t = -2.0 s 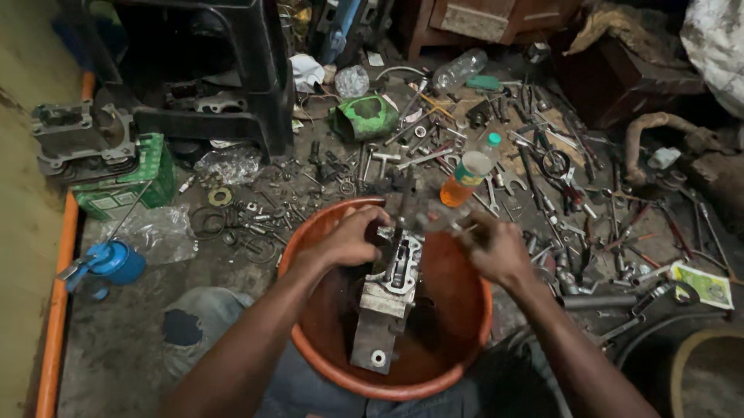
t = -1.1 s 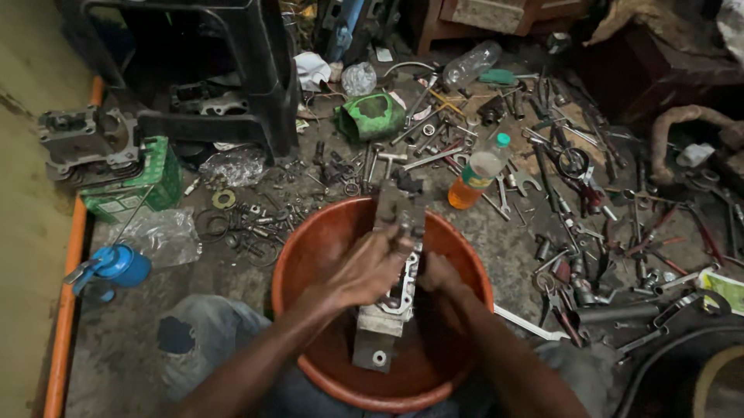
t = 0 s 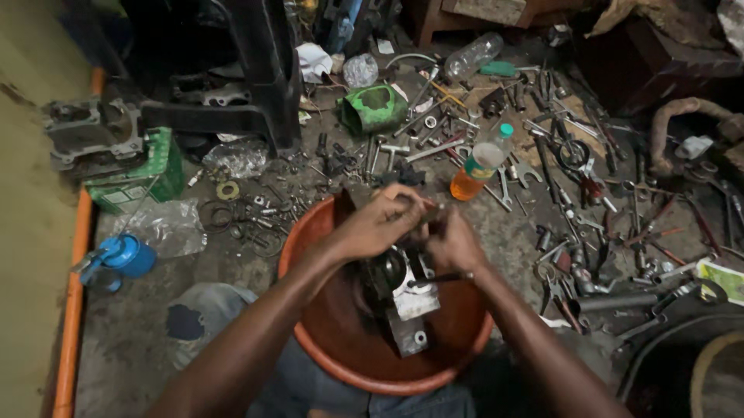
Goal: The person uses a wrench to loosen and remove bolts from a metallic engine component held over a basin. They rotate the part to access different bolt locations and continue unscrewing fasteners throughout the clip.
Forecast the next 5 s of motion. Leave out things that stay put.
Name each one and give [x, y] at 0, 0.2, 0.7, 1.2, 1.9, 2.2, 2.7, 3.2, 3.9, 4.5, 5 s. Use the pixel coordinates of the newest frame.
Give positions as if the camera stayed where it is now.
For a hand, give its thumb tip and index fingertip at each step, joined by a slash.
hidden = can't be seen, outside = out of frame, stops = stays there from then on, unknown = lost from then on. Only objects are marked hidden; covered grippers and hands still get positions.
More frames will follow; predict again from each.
small dark cleaning rag: [428, 232] [433, 247] [431, 230] [427, 228] hidden hidden hidden hidden hidden [449, 250] [446, 236]
left hand: [421, 212]/[421, 235] [420, 215]/[418, 233] [422, 213]/[418, 239] [422, 218]/[421, 238] [420, 217]/[416, 241] [423, 219]/[419, 240] [427, 218]/[428, 233] [429, 220]/[425, 236] [421, 224]/[420, 243] [396, 255]/[413, 230] [379, 265]/[413, 236]
right hand: [417, 236]/[424, 229] [425, 254]/[425, 237] [424, 238]/[424, 235] [422, 238]/[419, 222] [428, 252]/[420, 238] [427, 239]/[424, 236] [425, 243]/[425, 234] [425, 247]/[425, 235] [429, 251]/[427, 237] [440, 252]/[435, 241] [440, 242]/[433, 233]

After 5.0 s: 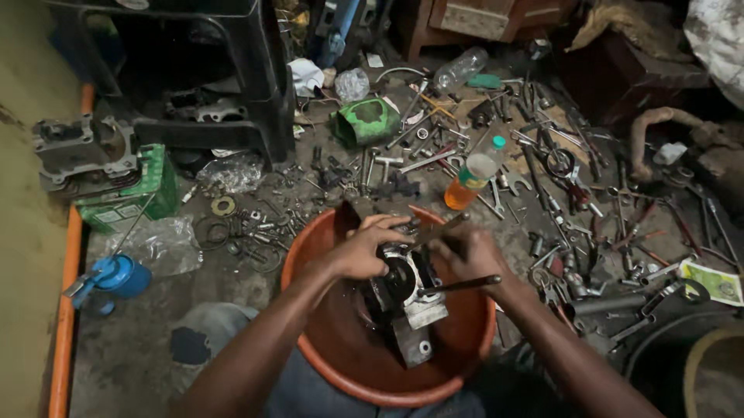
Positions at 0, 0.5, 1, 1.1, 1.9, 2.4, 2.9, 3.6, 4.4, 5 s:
left hand: [383, 274]/[416, 245] [398, 250]/[391, 226] [385, 246]/[389, 230] [385, 249]/[393, 241] [371, 261]/[385, 246] [374, 275]/[398, 255] [390, 278]/[417, 262] [392, 303]/[410, 284] [392, 302]/[396, 297] [420, 257]/[401, 255]
right hand: [442, 250]/[435, 241] [419, 244]/[399, 234] [419, 222]/[415, 207] [412, 219]/[412, 205] [409, 223]/[403, 215] [410, 224]/[403, 215] [412, 222]/[406, 215] [411, 223]/[402, 215] [412, 224]/[407, 217] [425, 253]/[419, 249]

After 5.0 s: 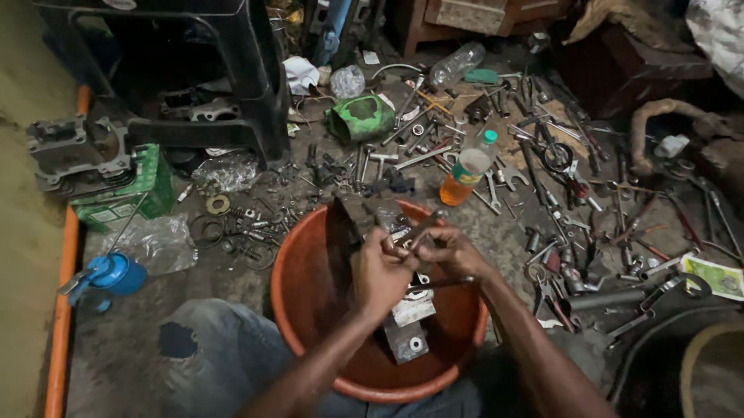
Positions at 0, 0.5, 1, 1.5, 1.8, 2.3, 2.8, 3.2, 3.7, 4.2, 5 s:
metal engine crankcase with two long studs: [389, 283] [392, 283] [384, 284] [363, 262] [347, 267] [377, 293] [358, 295] [351, 290] [351, 295] [344, 296] [344, 297]
small dark cleaning rag: hidden hidden [450, 262] [446, 224] [419, 260] [413, 275] [412, 280] [406, 281] [410, 265] [407, 244] [347, 245]
left hand: [410, 257]/[390, 254] [430, 226]/[441, 225] [433, 182]/[442, 184] [374, 144]/[381, 144] [352, 116]/[352, 154] [350, 156]/[358, 188] [303, 180]/[319, 196] [283, 174]/[304, 191] [311, 199]/[320, 197] [311, 204]/[309, 191] [318, 212]/[306, 190]
right hand: [417, 253]/[411, 248] [450, 227]/[439, 232] [449, 240]/[440, 236] [455, 232]/[454, 221] [427, 260]/[424, 254] [416, 270]/[417, 270] [428, 279]/[427, 281] [416, 286]/[422, 284] [414, 271]/[418, 269] [403, 246]/[410, 237] [349, 246]/[347, 223]

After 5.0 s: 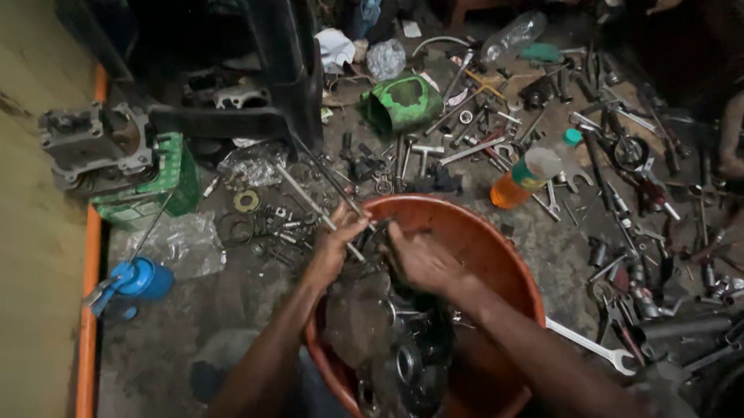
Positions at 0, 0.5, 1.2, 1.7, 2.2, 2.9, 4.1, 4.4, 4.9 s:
large silver open-ended wrench: [582, 340] [582, 340] [582, 340] [582, 340] [582, 340] [582, 340] [451, 251] [439, 247] [426, 252]
small dark cleaning rag: [393, 258] [396, 275] [404, 258] [396, 290] [400, 324] [552, 274] hidden hidden hidden
left hand: [362, 221]/[346, 191] [359, 225]/[348, 189] [362, 226]/[348, 191] [361, 225]/[359, 200] [354, 225]/[356, 205] [349, 227]/[339, 197] [345, 225]/[333, 197] stops
right hand: [395, 260]/[393, 232] [393, 276]/[400, 261] [407, 261]/[414, 240] [393, 289]/[404, 274] [397, 329]/[404, 313] [549, 288]/[548, 278] [457, 266]/[456, 255] [438, 253]/[432, 242] [423, 252]/[419, 246]

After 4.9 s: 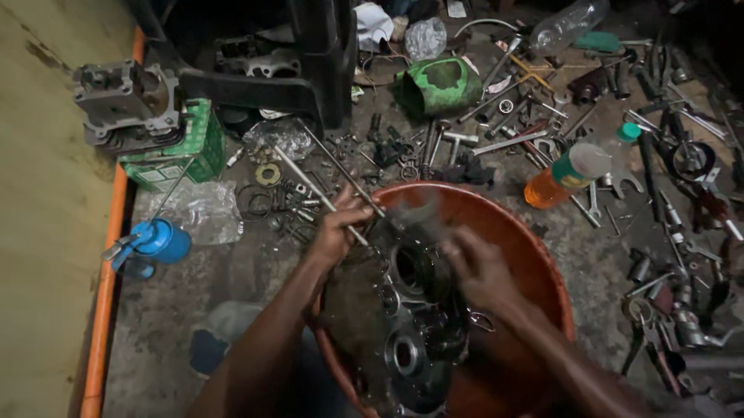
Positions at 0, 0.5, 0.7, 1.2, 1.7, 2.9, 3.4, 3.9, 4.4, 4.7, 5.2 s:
large silver open-ended wrench: [449, 248] [435, 259] [437, 261] [445, 258] [439, 264] [437, 256] [440, 256] [440, 256] [437, 260] stops
left hand: [365, 214]/[356, 174] [364, 215]/[355, 175] [362, 215]/[364, 180] [365, 218]/[348, 184] [364, 217]/[350, 186] [365, 213]/[350, 182] [366, 216]/[362, 183] [363, 219]/[358, 184] [367, 217]/[368, 186] [368, 219]/[373, 184] [368, 217]/[365, 179]
right hand: [445, 248]/[442, 241] [433, 267]/[432, 259] [433, 266]/[432, 251] [444, 262]/[443, 257] [439, 270]/[435, 257] [438, 266]/[432, 258] [438, 262]/[435, 254] [437, 267]/[433, 258] [441, 268]/[430, 251] [434, 269]/[433, 256] [436, 265]/[435, 252]

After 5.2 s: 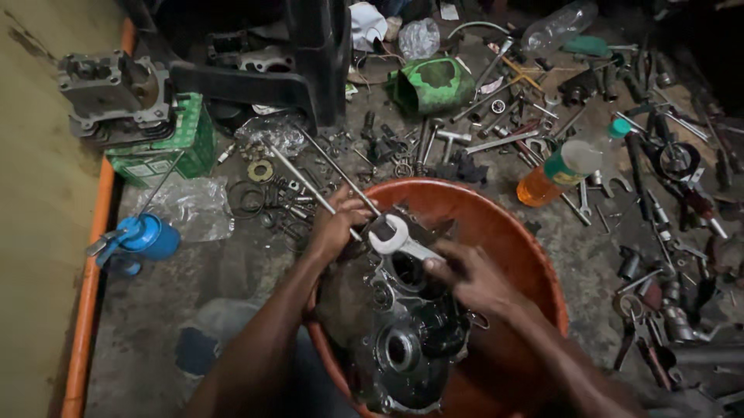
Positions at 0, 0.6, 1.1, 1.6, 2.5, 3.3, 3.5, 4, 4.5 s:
large silver open-ended wrench: [430, 258] [441, 247] [441, 244] [436, 255] [428, 271] [437, 259] [432, 260] [427, 265] [426, 272]
right hand: [428, 261]/[427, 249] [437, 252]/[435, 252] [435, 250]/[432, 242] [433, 262]/[432, 258] [428, 279]/[428, 267] [429, 266]/[426, 255] [426, 269]/[423, 260] [425, 273]/[422, 265] [427, 283]/[428, 271]

